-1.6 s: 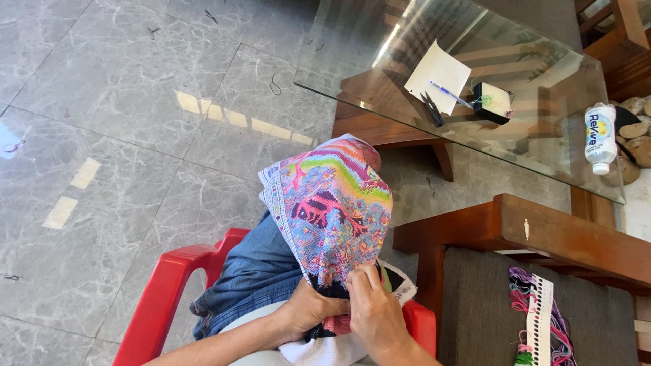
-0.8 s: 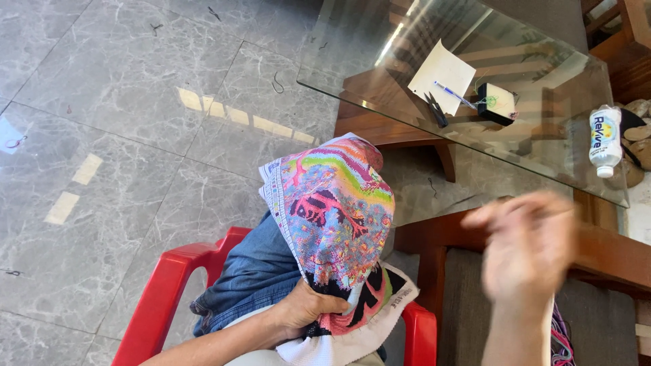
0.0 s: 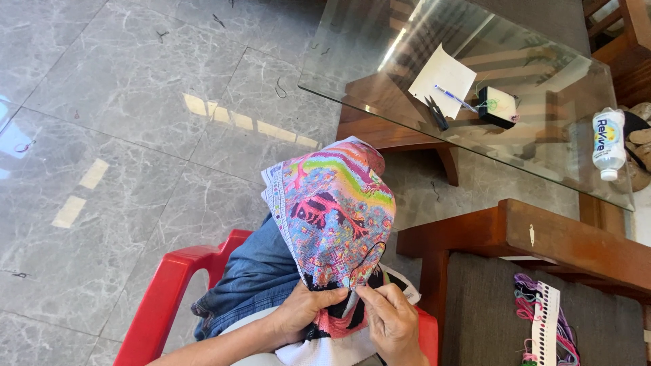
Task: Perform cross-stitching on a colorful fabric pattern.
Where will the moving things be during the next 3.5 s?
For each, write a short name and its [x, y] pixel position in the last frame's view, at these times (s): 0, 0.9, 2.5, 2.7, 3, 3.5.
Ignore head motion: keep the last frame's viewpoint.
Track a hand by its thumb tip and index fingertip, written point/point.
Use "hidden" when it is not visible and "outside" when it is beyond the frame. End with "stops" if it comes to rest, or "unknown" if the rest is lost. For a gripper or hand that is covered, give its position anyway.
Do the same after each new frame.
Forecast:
left hand: [347, 292]/[350, 273] [347, 293]/[351, 273] [352, 306]/[352, 271] stops

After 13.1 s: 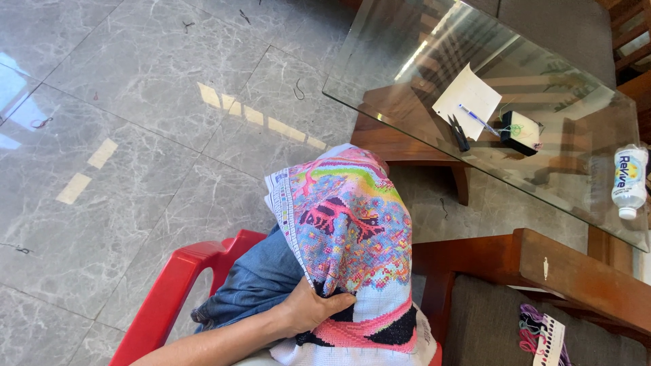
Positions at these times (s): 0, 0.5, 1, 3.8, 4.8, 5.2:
needle with black thread: hidden hidden hidden [471, 334] [359, 291] [358, 290]
left hand: [354, 294]/[349, 258] [351, 297]/[350, 253] [351, 298]/[350, 267] [351, 295]/[353, 267] [353, 301]/[356, 271] [352, 301]/[356, 271]

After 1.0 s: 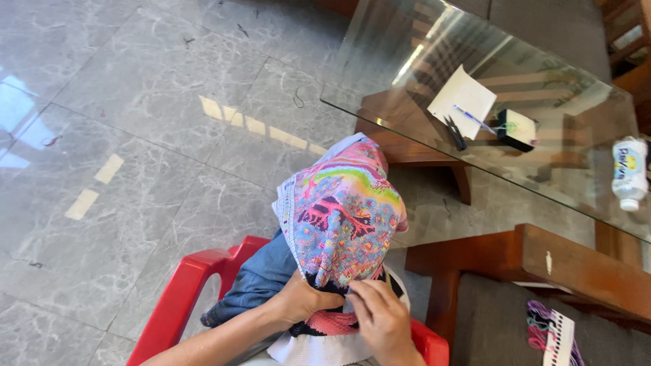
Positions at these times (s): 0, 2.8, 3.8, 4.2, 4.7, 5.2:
needle with black thread: hidden [470, 331] [356, 291] stops
right hand: [346, 296]/[351, 281] [508, 351]/[525, 347] [363, 300]/[360, 289] [367, 299]/[360, 289] [370, 301]/[359, 289] [359, 295]/[358, 291]

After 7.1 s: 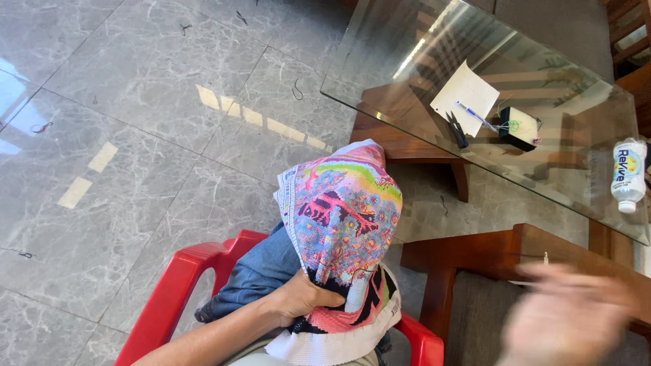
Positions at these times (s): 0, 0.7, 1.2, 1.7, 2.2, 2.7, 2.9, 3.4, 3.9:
needle with black thread: hidden [355, 286] [354, 286] [351, 287] [351, 290] [363, 279] [365, 274] [369, 302] [372, 318]
left hand: [345, 300]/[351, 269] [347, 292]/[353, 268] [349, 293]/[354, 262] [348, 292]/[355, 269] [346, 291]/[351, 270] [351, 301]/[359, 267] [352, 305]/[360, 268] [356, 311]/[362, 276] [344, 305]/[354, 274]
right hand: [577, 302]/[561, 296] [362, 295]/[359, 284] [365, 292]/[358, 285] [363, 288]/[356, 290] [355, 289]/[355, 296] [367, 290]/[364, 277] [370, 294]/[368, 269] [353, 302]/[349, 297] [394, 310]/[393, 309]

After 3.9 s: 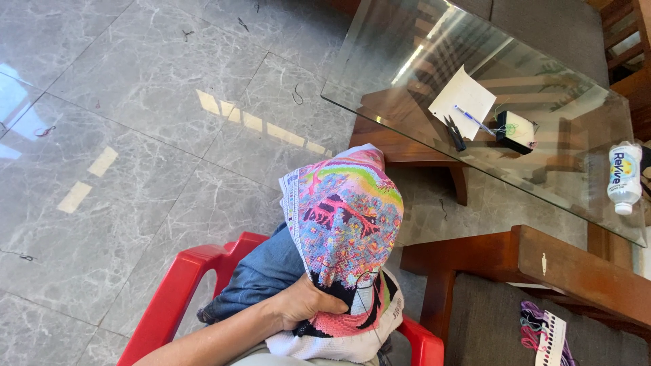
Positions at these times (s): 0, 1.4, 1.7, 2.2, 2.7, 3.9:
needle with black thread: [374, 323] [362, 292] [364, 289] [362, 293] [362, 293] [355, 294]
left hand: [348, 310]/[358, 279] [354, 307]/[361, 283] [356, 307]/[363, 280] [354, 308]/[360, 281] [355, 308]/[360, 280] [351, 296]/[357, 285]
right hand: [396, 315]/[396, 314] [370, 301]/[367, 292] [373, 301]/[369, 292] [369, 301]/[366, 293] [371, 300]/[366, 293] [362, 298]/[360, 296]

